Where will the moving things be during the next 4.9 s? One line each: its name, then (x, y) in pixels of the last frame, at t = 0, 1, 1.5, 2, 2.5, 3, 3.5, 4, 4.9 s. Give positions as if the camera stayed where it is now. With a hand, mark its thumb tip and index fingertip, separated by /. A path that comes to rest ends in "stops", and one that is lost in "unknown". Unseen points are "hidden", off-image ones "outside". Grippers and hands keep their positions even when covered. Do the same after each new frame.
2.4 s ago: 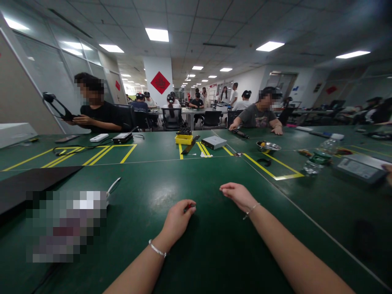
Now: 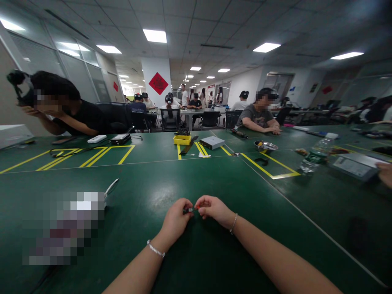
small black and silver metal part: (189, 211) (187, 204) (190, 207) (187, 205) (189, 207) (277, 188) (281, 191) (287, 196) hidden
small red plastic cap: (197, 207) (196, 206) (194, 206) (192, 204) (191, 205) (280, 185) (284, 189) (290, 194) hidden
left hand: (190, 214)/(192, 210) (189, 208)/(188, 205) (191, 209)/(190, 209) (190, 206)/(187, 208) (191, 209)/(190, 208) (190, 208)/(189, 201) (190, 209)/(190, 203) (191, 212)/(193, 198) (191, 213)/(194, 204)
right hand: (197, 212)/(197, 207) (197, 204)/(196, 208) (194, 204)/(194, 205) (196, 201)/(189, 204) (192, 207)/(191, 204) (278, 185)/(277, 186) unknown

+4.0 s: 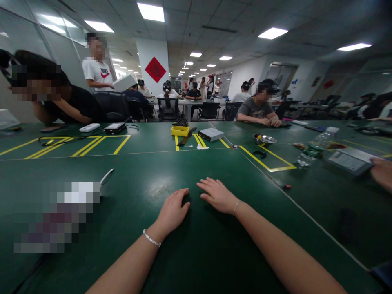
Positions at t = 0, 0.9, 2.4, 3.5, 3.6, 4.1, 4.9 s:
small black and silver metal part: (285, 188) hidden hidden (187, 196) (188, 195) (188, 194) (191, 200)
small red plastic cap: (288, 186) hidden hidden (196, 195) stops
left hand: (188, 203)/(190, 189) (189, 203)/(192, 195) (186, 191)/(190, 192) (190, 198)/(187, 195) (191, 199)/(188, 196) (187, 193)/(190, 192) (193, 205)/(193, 203)
right hand: (205, 196)/(199, 184) (282, 185)/(280, 184) unknown

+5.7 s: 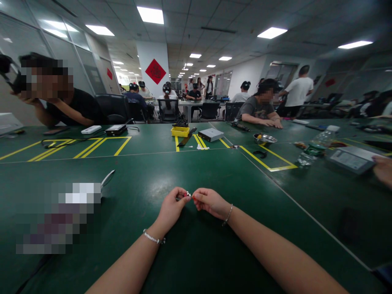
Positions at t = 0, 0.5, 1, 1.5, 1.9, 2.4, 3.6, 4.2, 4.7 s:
small black and silver metal part: (187, 194) (185, 200) (189, 197) (188, 197) (188, 195) (185, 194) hidden (288, 188) (258, 187)
small red plastic cap: (194, 197) (194, 197) (194, 197) (194, 195) (191, 194) (189, 193) hidden (291, 185) (291, 185)
left hand: (189, 197)/(187, 196) (190, 203)/(188, 201) (188, 193)/(188, 204) (189, 200)/(188, 197) (189, 197)/(189, 196) (188, 197)/(187, 197) (187, 197)/(188, 193) (189, 203)/(191, 190) (190, 203)/(192, 192)
right hand: (195, 197)/(194, 198) (196, 200)/(195, 195) (196, 201)/(195, 196) (196, 199)/(196, 193) (192, 196)/(190, 192) (191, 197)/(188, 192) (283, 174)/(281, 172) (200, 200)/(196, 187) (280, 181)/(294, 181)

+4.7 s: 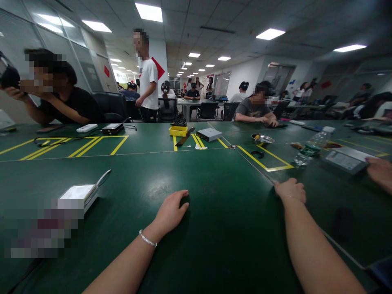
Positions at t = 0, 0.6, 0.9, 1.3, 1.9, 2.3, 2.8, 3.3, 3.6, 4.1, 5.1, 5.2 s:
small black and silver metal part: (256, 187) (220, 186) (203, 185) (196, 188) (182, 195) (183, 192) (183, 192) (181, 195) (182, 197) (186, 197) stops
small red plastic cap: (288, 185) (288, 185) (288, 185) (288, 185) (244, 182) (222, 180) (197, 198) (195, 197) (193, 196) (193, 197) (192, 194) (190, 195)
left hand: (187, 204)/(190, 192) (188, 204)/(191, 194) (186, 194)/(190, 190) (186, 195)/(188, 193) (184, 196)/(185, 187) (186, 196)/(183, 190) (183, 192)/(186, 189) (187, 199)/(187, 191) stops
right hand: (277, 181)/(291, 181) (269, 177)/(273, 179) (205, 188)/(201, 183) (206, 187)/(203, 177) (279, 187)/(277, 185) (223, 177)/(221, 173) (196, 191)/(195, 196) (196, 192)/(194, 194) (196, 196)/(193, 193) (195, 202)/(195, 195) (192, 198)/(192, 193) (191, 198)/(190, 192)

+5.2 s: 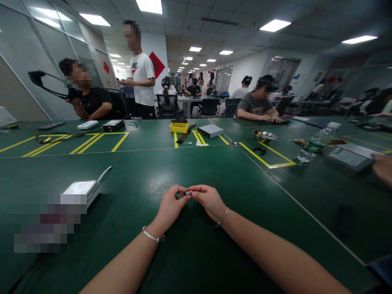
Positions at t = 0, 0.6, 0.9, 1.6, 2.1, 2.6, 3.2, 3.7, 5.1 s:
small black and silver metal part: (187, 193) (185, 189) (184, 190) (183, 191) (186, 193) (190, 195) (289, 181) hidden hidden
left hand: (189, 195)/(188, 193) (187, 192)/(186, 189) (186, 193)/(186, 190) (186, 193)/(185, 190) (187, 195)/(187, 194) (190, 200)/(191, 194) (190, 204)/(192, 198) stops
right hand: (192, 194)/(191, 189) (191, 193)/(188, 186) (191, 194)/(188, 186) (190, 194)/(186, 186) (192, 191)/(188, 188) (194, 190)/(193, 188) (291, 178)/(290, 178) (276, 171)/(276, 169) (286, 182)/(289, 180)

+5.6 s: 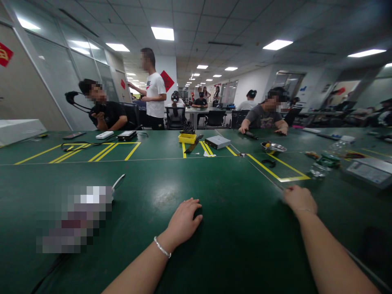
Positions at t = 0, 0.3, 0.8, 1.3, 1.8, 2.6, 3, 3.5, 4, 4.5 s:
small black and silver metal part: hidden (223, 187) (194, 202) (195, 204) (198, 203) (196, 205) (195, 206) (195, 207) (197, 205) (198, 203)
small red plastic cap: hidden (302, 200) (302, 200) (267, 195) (231, 191) (207, 206) (205, 205) stops
left hand: (201, 216)/(203, 207) (203, 217)/(202, 203) (196, 205)/(198, 200) (196, 205)/(198, 199) (198, 206)/(200, 204) (198, 206)/(199, 205) (198, 207)/(198, 205) (198, 210)/(198, 205) (198, 209)/(200, 205) (197, 203)/(199, 211)
right hand: (286, 190)/(286, 190) (226, 191)/(223, 188) (247, 185)/(249, 179) (293, 198)/(292, 198) (230, 191)/(229, 189) (206, 198)/(207, 202) (205, 206)/(204, 203) (206, 200)/(203, 200) (206, 200)/(203, 201) (204, 201)/(201, 203)

